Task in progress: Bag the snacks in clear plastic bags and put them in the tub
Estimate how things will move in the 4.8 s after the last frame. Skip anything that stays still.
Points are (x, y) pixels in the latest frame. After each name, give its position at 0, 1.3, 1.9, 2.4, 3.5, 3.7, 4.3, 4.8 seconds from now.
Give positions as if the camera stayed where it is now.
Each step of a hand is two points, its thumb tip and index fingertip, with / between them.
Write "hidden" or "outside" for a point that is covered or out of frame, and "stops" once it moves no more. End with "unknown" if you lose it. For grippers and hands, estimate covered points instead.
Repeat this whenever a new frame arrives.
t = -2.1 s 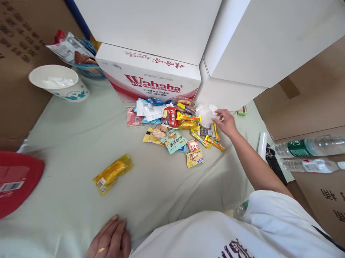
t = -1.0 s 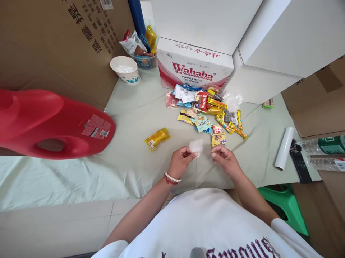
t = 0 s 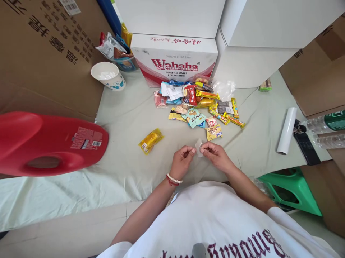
clear plastic bag: (199, 148) (195, 150) (198, 148) (197, 150) (194, 157) (193, 159) (194, 160) (205, 159)
left hand: (196, 149)/(196, 154) (183, 147)/(181, 154) (165, 147)/(166, 148) (197, 159)/(202, 154) (193, 157)/(192, 163) (180, 152)/(182, 159) (160, 148)/(159, 150) (188, 158)/(190, 146)
right hand: (201, 150)/(201, 153) (209, 149)/(207, 149) (234, 148)/(232, 154) (225, 160)/(219, 166) (193, 157)/(192, 148) (198, 150)/(198, 152) (220, 143)/(223, 147) (228, 142)/(220, 133)

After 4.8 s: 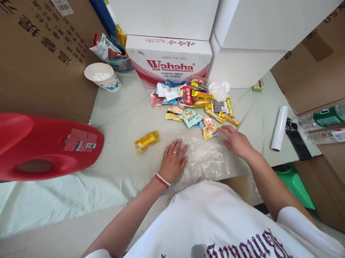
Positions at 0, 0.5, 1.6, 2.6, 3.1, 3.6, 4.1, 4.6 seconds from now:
clear plastic bag: (202, 158) (199, 157) (199, 157) (188, 157) (184, 151) (181, 150) (189, 147) (194, 146)
small yellow and red-white snack packets: (210, 129) (210, 123) (205, 136) (187, 152) (187, 152) (183, 152) (182, 154) (188, 149)
left hand: (186, 157)/(188, 146) (193, 163)/(191, 147) (185, 162)/(184, 147) (161, 185)/(173, 172) (162, 160)/(162, 168) (161, 155)/(160, 157) (181, 137)/(175, 129) (185, 154)/(189, 153)
right hand: (224, 141)/(216, 132) (209, 124)/(215, 118) (207, 143)/(203, 130) (209, 172)/(203, 169) (199, 141)/(199, 144) (190, 147)/(186, 148) (187, 154)/(180, 152) (190, 157)/(184, 156)

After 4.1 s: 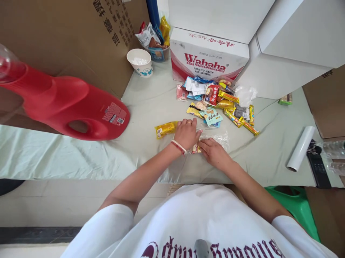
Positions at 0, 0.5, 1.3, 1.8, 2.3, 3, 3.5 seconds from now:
clear plastic bag: (204, 143) (208, 144) (199, 147) (196, 146) (201, 148) (209, 147) (205, 148)
small yellow and red-white snack packets: (197, 148) (203, 145) (201, 146) (197, 146) (199, 148) (210, 147) (206, 148)
left hand: (199, 132)/(195, 123) (201, 149)/(203, 149) (193, 155)/(201, 151) (193, 156)/(200, 151) (192, 147)/(193, 150) (209, 147)/(203, 138) (204, 146)/(204, 138)
right hand: (201, 149)/(195, 147) (205, 153)/(198, 151) (210, 152)/(206, 152) (207, 150)/(201, 149) (207, 151)/(199, 148) (219, 150)/(216, 149) (212, 148)/(210, 147)

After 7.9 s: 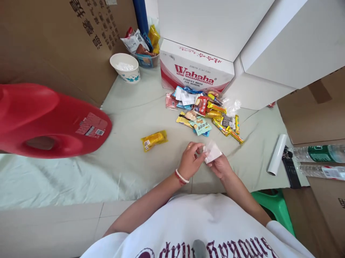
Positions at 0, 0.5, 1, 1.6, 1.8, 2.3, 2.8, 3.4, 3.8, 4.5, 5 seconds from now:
clear plastic bag: (212, 152) (207, 159) (200, 160) (201, 160) (200, 158) (204, 160) (206, 157) (200, 163) (202, 170) (206, 162) (193, 158)
left hand: (205, 153)/(205, 147) (200, 154)/(198, 155) (197, 157)/(196, 159) (196, 158)/(197, 160) (199, 160)/(198, 157) (199, 160)/(195, 163) (201, 165)/(194, 166) (198, 163)/(192, 169) (183, 158)/(177, 165) (207, 157)/(206, 161) (186, 157)/(183, 167)
right hand: (207, 152)/(208, 151) (208, 155)/(205, 156) (213, 157)/(212, 156) (211, 159)/(209, 160) (203, 163)/(203, 163) (217, 159)/(215, 157) (225, 153)/(226, 154) (208, 165)/(208, 168) (228, 169)/(227, 170) (224, 174)/(224, 178) (206, 169)/(206, 169)

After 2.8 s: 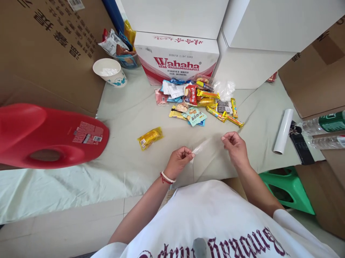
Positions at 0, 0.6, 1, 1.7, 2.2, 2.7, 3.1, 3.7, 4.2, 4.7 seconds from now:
clear plastic bag: (203, 146) (197, 152) (199, 159) (203, 151) (191, 149) (189, 148) (196, 152) stops
left hand: (197, 154)/(191, 156) (193, 152)/(190, 159) (177, 150)/(173, 157) (202, 146)/(201, 149) (183, 148)/(181, 158) (174, 149)/(175, 158) (184, 143)/(182, 144) (187, 141)/(186, 141) (187, 140)/(189, 141) (184, 141)/(182, 142)
right hand: (220, 138)/(222, 140) (203, 153)/(205, 156) (224, 154)/(224, 156) (219, 160)/(221, 163) (204, 157)/(206, 158) (201, 139)/(204, 141) (203, 139)/(205, 142) (203, 139)/(205, 142) (204, 140)/(206, 143) (207, 140)/(209, 143)

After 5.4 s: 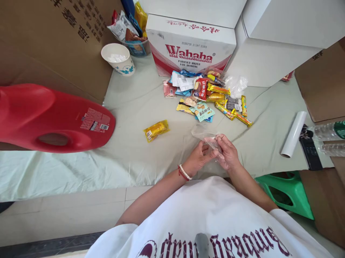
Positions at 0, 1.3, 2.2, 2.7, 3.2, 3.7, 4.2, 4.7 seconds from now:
clear plastic bag: (209, 143) (220, 154) (199, 150) (200, 149) (207, 139) (210, 147) (205, 146) (206, 148)
left hand: (219, 153)/(213, 143) (220, 156)/(220, 148) (175, 142)/(171, 148) (171, 146)/(166, 143) (186, 138)/(188, 137) (207, 145)/(210, 131) (179, 170)/(186, 161) (185, 145)/(193, 139)
right hand: (218, 137)/(218, 141) (233, 150)/(233, 152) (222, 128)/(216, 130) (229, 139)/(228, 137) (229, 140)/(227, 137) (226, 147)/(226, 140) (229, 152)/(231, 145) (231, 153)/(237, 144)

